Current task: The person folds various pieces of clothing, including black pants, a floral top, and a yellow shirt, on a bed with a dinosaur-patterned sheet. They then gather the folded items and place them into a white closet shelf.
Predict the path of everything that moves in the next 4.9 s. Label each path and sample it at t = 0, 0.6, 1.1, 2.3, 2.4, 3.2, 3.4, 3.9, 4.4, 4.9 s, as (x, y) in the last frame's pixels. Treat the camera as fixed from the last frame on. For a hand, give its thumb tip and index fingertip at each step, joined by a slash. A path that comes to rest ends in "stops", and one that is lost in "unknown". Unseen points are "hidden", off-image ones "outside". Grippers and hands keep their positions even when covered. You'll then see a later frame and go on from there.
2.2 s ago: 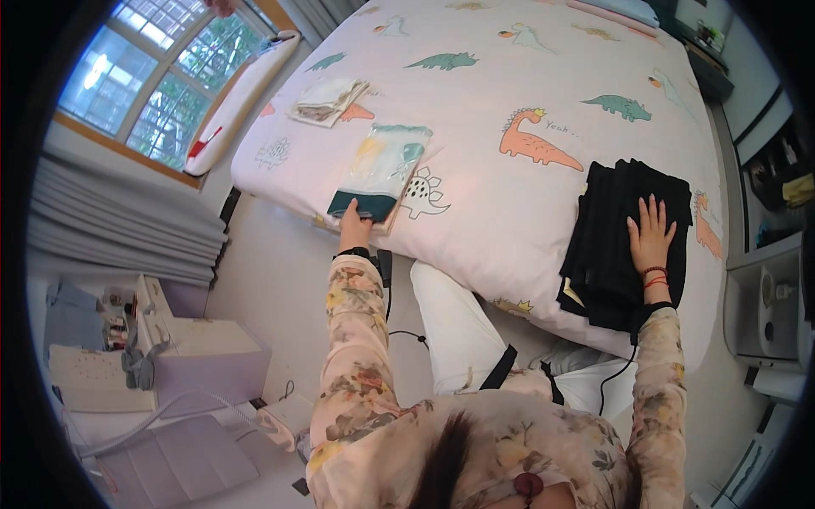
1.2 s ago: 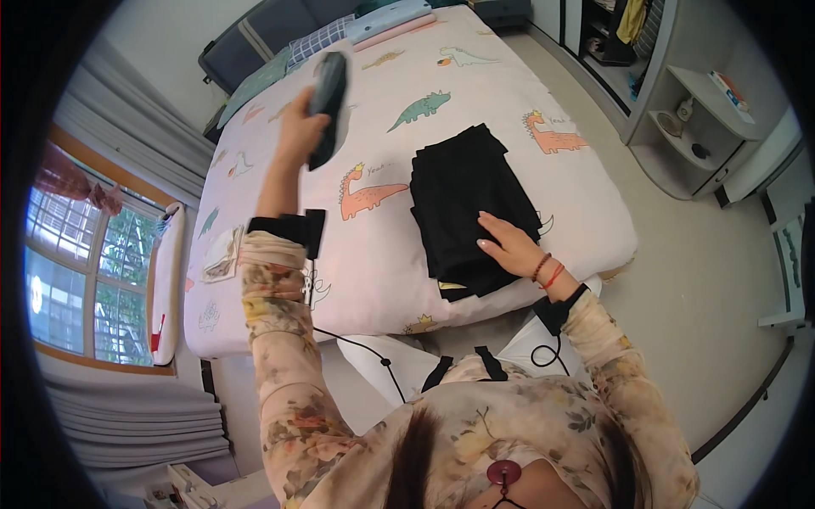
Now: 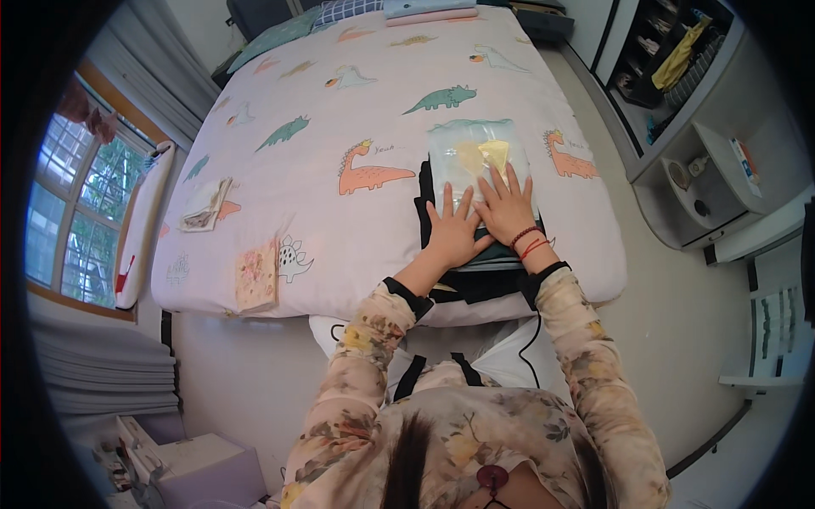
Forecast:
folded teal and pale blue garment: (479, 185) (497, 258) (497, 258) (497, 258) (497, 258) (497, 258) (499, 280) (434, 165) hidden hidden
folded peach floral garment: (257, 275) (257, 275) (246, 279) (491, 191) (490, 191) (494, 193) (496, 211) (489, 246) (483, 221) (565, 165)
stack of folded mostly dark clothes: (465, 261) (465, 261) (465, 261) (465, 261) (465, 261) (465, 261) (438, 242) (423, 235) (513, 221) (625, 207)
left hand: (490, 239)/(481, 202) (293, 280)/(274, 285) (265, 299)/(257, 288) (479, 241)/(495, 212) (479, 243)/(492, 212) (396, 227)/(405, 236) (407, 227)/(412, 228) (417, 224)/(432, 233) (395, 231)/(421, 253) (414, 189)/(437, 219)
right hand: (479, 204)/(484, 179) (491, 206)/(492, 179) (486, 209)/(490, 182) (524, 271)/(523, 250) (525, 268)/(523, 247) (555, 221)/(540, 228) (545, 228)/(532, 230) (531, 239)/(519, 246) (521, 235)/(516, 228) (629, 200)/(619, 181)

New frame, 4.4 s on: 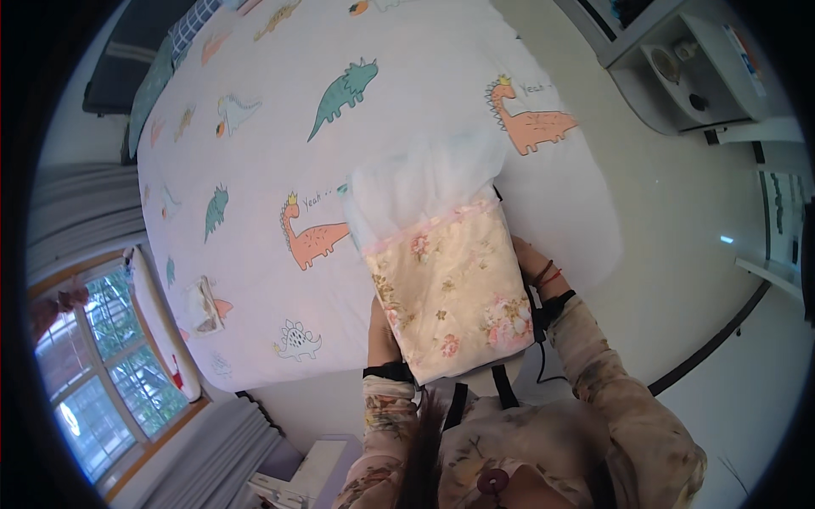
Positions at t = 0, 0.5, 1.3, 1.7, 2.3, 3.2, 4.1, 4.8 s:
folded peach floral garment: (446, 277) (511, 281) (707, 203) (717, 171) hidden hidden hidden hidden
stack of folded mostly dark clothes: (474, 261) (582, 245) (715, 269) (722, 247) hidden hidden hidden hidden
left hand: (370, 302)/(403, 294) (366, 317)/(401, 304) (444, 192)/(471, 188) (488, 194)/(506, 181) unknown
right hand: (493, 257)/(486, 235) (608, 277)/(600, 227) (764, 302)/(752, 256) (778, 296)/(766, 252) unknown

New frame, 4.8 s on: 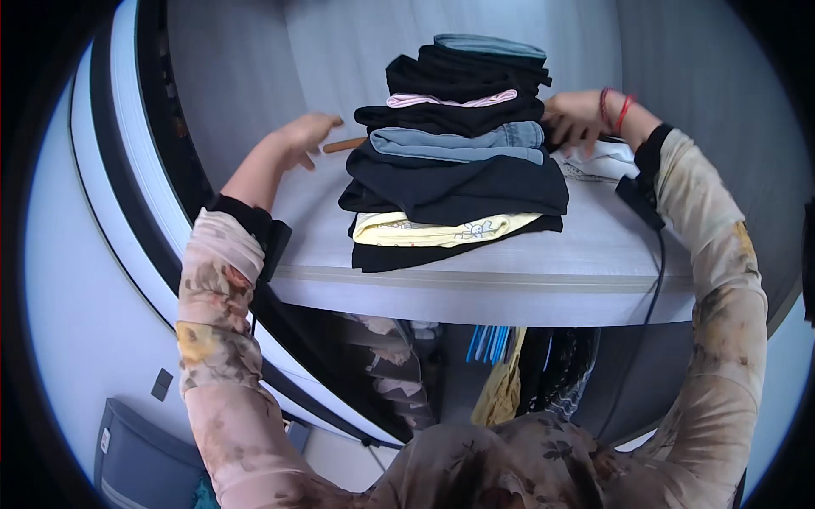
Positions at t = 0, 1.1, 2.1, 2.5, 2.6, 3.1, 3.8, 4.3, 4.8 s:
folded teal and pale blue garment: (490, 46) (471, 49) hidden hidden hidden hidden (626, 233) (620, 213) hidden
folded peach floral garment: hidden hidden hidden hidden hidden hidden (686, 219) (660, 189) (721, 202)
folded black pants: (484, 62) (467, 78) (617, 49) (652, 70) (656, 85) (620, 80) (608, 281) (623, 247) (599, 232)
left hand: (353, 112)/(342, 122) (465, 192)/(460, 147) (441, 189)/(447, 140) (444, 169)/(441, 118) (489, 132)/(482, 87) (690, 189)/(691, 155) (561, 204)/(626, 159) (564, 171)/(595, 147) (345, 203)/(354, 172)
right hand: (545, 116)/(551, 123) (482, 82)/(492, 51) (621, 4)/outside outside unknown

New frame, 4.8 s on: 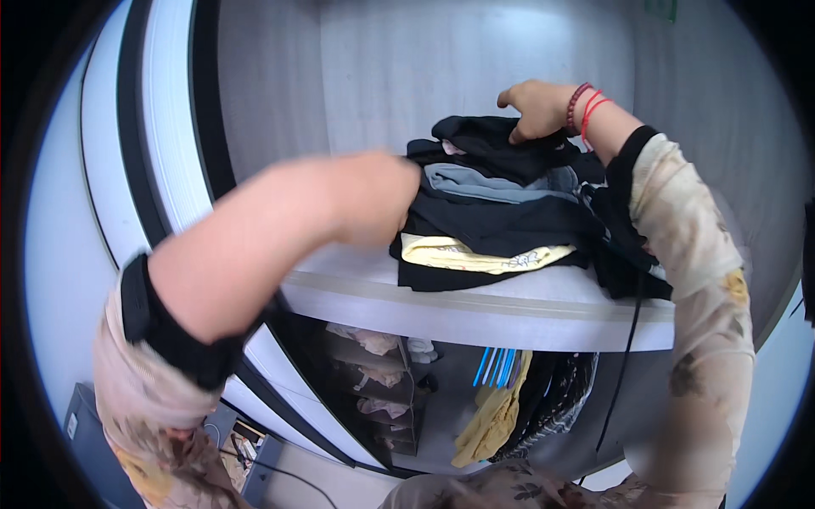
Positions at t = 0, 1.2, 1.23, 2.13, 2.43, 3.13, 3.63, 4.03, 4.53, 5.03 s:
stack of folded mostly dark clothes: (490, 216) (490, 216) (490, 216) (490, 216) (490, 216) (490, 216) (490, 216) (482, 215) (403, 192) (401, 173)
folded black top: (497, 137) (514, 117) (517, 115) (501, 109) (495, 101) (640, 103) (663, 224) (586, 201) stops
left hand: (390, 222)/(397, 189) (505, 152)/(516, 125) (505, 152)/(517, 126) (517, 133)/(484, 74) (516, 73)/(516, 45) (642, 32)/(632, 15) (593, 150)/(598, 135) (411, 265)/(434, 180) (344, 476)/(364, 412) (301, 470)/(281, 401)
right hand: (517, 138)/(509, 112) (543, 117)/(527, 107) (540, 109)/(526, 99) (517, 83)/(514, 63) (527, 75)/(527, 47) (706, 103)/(693, 75) (728, 230)/(715, 225) (571, 271)/(520, 163) (383, 203)/(406, 190) (497, 182)/(472, 120)

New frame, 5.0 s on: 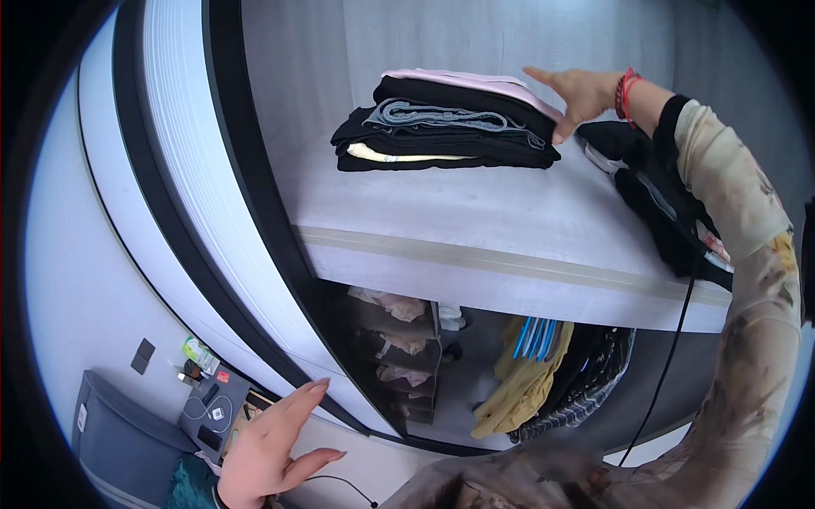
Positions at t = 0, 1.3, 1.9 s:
stack of folded mostly dark clothes: (448, 123) (407, 128) (399, 125)
left hand: (342, 463)/(320, 387) (254, 439)/(240, 413) (268, 448)/(253, 425)
right hand: (560, 139)/(530, 70) (420, 159)/(423, 92) (413, 157)/(385, 152)

